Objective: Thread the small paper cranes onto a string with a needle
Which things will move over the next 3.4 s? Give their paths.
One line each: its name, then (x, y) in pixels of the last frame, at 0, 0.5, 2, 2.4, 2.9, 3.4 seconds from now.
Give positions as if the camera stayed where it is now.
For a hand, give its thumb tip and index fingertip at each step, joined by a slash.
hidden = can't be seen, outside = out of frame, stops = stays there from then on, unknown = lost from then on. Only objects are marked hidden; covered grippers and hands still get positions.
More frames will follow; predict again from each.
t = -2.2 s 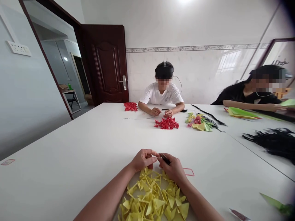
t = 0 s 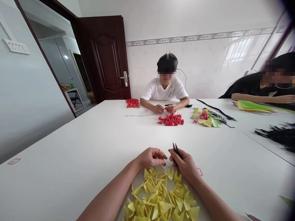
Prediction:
black thread snips: (177, 152) (176, 151) (177, 150) (172, 145) (176, 151) (186, 152)
left hand: (166, 164)/(168, 159) (166, 163)/(167, 159) (160, 143)/(162, 134) (169, 161)/(196, 131) (171, 178)/(189, 167) (166, 166)/(177, 167)
right hand: (170, 149)/(171, 158) (169, 149)/(169, 155) (171, 149)/(171, 153) (170, 150)/(169, 155) (168, 152)/(169, 156) (186, 144)/(178, 148)

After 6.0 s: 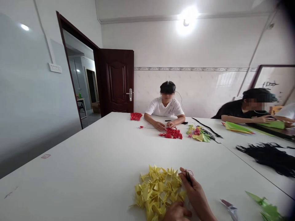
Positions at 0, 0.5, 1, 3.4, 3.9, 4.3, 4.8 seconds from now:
black thread snips: (189, 179) (182, 174) (178, 180) (194, 184) (185, 181) (183, 176) (186, 188)
small yellow paper crane: hidden (172, 171) (165, 180) hidden (184, 202) (178, 192) (170, 182)
right hand: (181, 174)/(179, 169) (173, 170)/(169, 169) (169, 174)/(169, 182) (186, 176)/(182, 167) (178, 177)/(174, 174) (183, 176)/(175, 173) (180, 185)/(177, 179)

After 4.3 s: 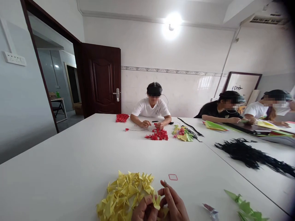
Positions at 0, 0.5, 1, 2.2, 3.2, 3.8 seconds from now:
black thread snips: (166, 187) (169, 203) (171, 204) (169, 196) (168, 202) (185, 200)
small yellow paper crane: (160, 209) (152, 197) (151, 200) (166, 214) (154, 202) (159, 210)
right hand: (166, 188)/(159, 182) (163, 200)/(160, 192) (163, 200)/(160, 192) (161, 192)/(158, 194) (161, 199)/(157, 196) (171, 198)/(162, 194)

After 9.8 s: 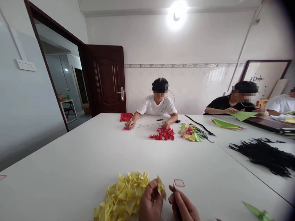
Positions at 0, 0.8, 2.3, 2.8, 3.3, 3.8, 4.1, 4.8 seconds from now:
small yellow paper crane: (161, 187) (161, 182) (167, 194) (169, 190) stops
left hand: (165, 188)/(160, 179) (165, 187)/(159, 176) (173, 197)/(172, 188) (172, 196)/(170, 185) (172, 196)/(172, 185) (173, 196)/(173, 186) stops
right hand: (175, 189)/(168, 185) (167, 197)/(161, 191) (170, 195)/(167, 191) (171, 193)/(168, 188) stops

